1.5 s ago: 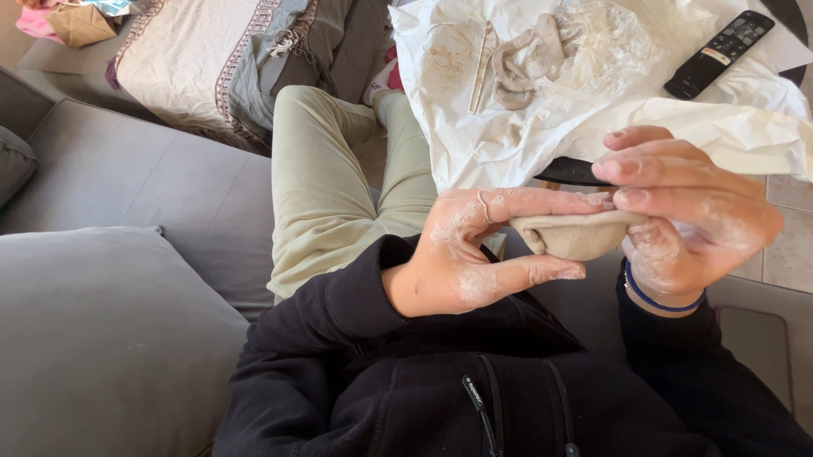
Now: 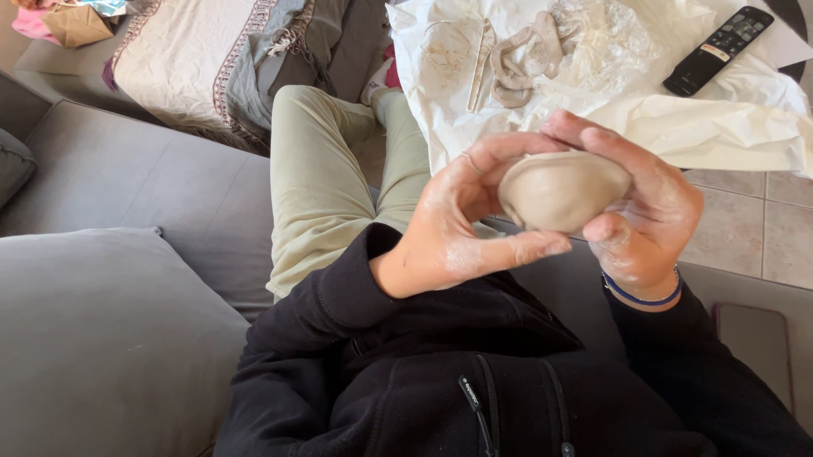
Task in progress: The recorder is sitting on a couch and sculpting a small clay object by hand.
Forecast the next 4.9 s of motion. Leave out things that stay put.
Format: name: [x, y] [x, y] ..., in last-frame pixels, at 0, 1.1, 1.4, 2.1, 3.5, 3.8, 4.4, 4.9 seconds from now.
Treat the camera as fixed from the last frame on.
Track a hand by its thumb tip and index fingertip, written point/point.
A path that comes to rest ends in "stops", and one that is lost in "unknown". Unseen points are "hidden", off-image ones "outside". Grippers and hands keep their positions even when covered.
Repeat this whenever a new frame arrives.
small clay bowl: [564, 190] [560, 181] [561, 182] [562, 197] [557, 199] [572, 220] [579, 226] [567, 219]
left hand: [550, 253]/[545, 159] [540, 212]/[551, 156] [533, 210]/[554, 159] [525, 228]/[551, 156] [548, 253]/[552, 177] [567, 271]/[583, 200] [549, 252]/[577, 191] [523, 228]/[551, 189]
right hand: [603, 227]/[598, 130] [722, 152]/[592, 159] [716, 221]/[620, 214] [693, 251]/[623, 173] [611, 195]/[603, 171] [642, 217]/[631, 173] [736, 183]/[612, 188] [698, 300]/[599, 285]

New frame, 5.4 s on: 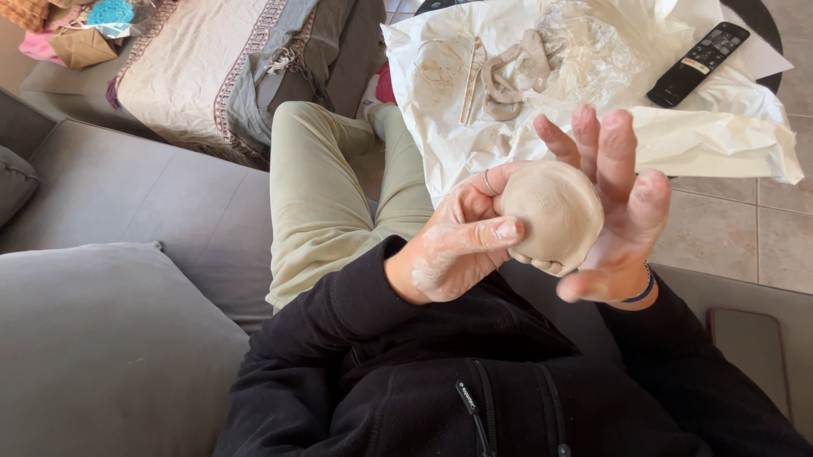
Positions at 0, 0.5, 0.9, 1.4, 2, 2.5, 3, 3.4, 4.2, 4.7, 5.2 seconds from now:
small clay bowl: [550, 216] [563, 243] [571, 262] [583, 300] [565, 236] [546, 219] [519, 190] [517, 195] [530, 195] [517, 187] [496, 170]
left hand: [513, 222]/[543, 182] [532, 261]/[565, 208] [543, 283]/[577, 233] [554, 326]/[593, 278] [553, 273]/[573, 215] [536, 251]/[557, 194] [520, 233]/[509, 166] [526, 245]/[511, 174] [529, 227]/[536, 154] [518, 214]/[513, 145] [503, 208]/[485, 135]
right hand: [575, 295]/[658, 179] [604, 294]/[695, 199] [636, 298]/[688, 204] [628, 269]/[616, 191] [711, 234]/[583, 180] [731, 226]/[590, 211] [672, 249]/[574, 172] [648, 249]/[562, 179] [667, 250]/[557, 177] [637, 245]/[553, 160] [625, 242]/[547, 164]

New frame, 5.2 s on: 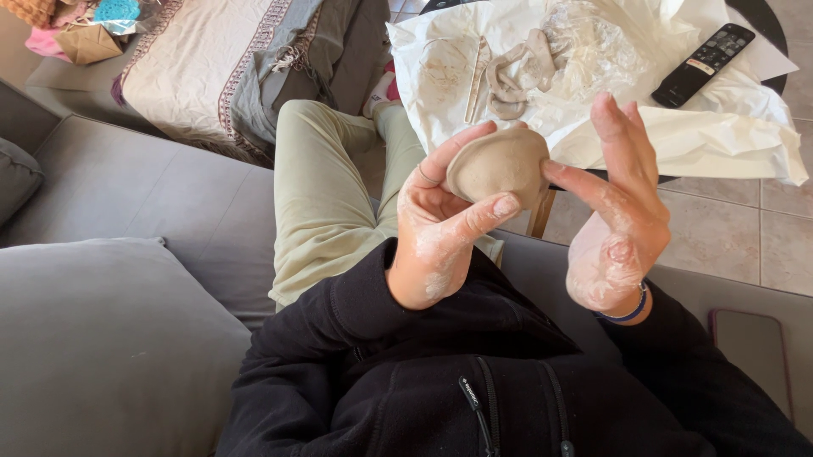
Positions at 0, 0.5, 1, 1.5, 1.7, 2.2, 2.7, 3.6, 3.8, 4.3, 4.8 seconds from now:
small clay bowl: [499, 169] [510, 170] [531, 183] [513, 161] [531, 163] [530, 147] [545, 171] [549, 192] stops
left hand: [507, 207]/[489, 134] [497, 198]/[502, 123] [518, 213]/[525, 139] [449, 143]/[509, 100] [478, 163]/[516, 114] [427, 139]/[509, 110] [501, 198]/[524, 119] [520, 211]/[540, 137] [532, 221]/[545, 139] [533, 222]/[543, 138] [519, 218]/[537, 145]
right hand: [629, 241]/[551, 163] [630, 224]/[594, 145] [594, 240]/[582, 134] [624, 228]/[605, 117] [617, 210]/[593, 129] [565, 244]/[562, 171] [524, 228]/[595, 141] [508, 243]/[630, 108] [518, 256]/[636, 103] [524, 268]/[631, 103] [530, 268]/[630, 104]

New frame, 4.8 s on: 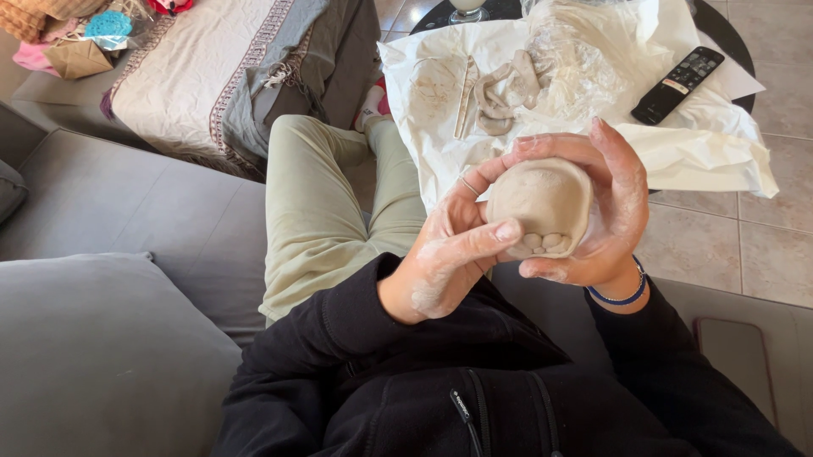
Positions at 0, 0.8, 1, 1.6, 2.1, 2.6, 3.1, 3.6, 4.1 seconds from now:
small clay bowl: [539, 208] [549, 223] [553, 231] [556, 235] [560, 244] [572, 276] [577, 298] [556, 258] [548, 263]
left hand: [508, 227]/[524, 158] [525, 243]/[533, 171] [530, 254]/[540, 177] [534, 259]/[546, 179] [538, 271]/[552, 188] [552, 318]/[579, 237] [558, 353]/[589, 273] [552, 291]/[565, 240] [544, 293]/[551, 234]
right hand: [520, 276]/[608, 121] [514, 287]/[634, 142] [526, 299]/[642, 151] [560, 310]/[656, 141] [581, 305]/[669, 145] [632, 296]/[666, 142] [635, 266]/[565, 183] [586, 267]/[584, 212] [567, 274]/[572, 234]

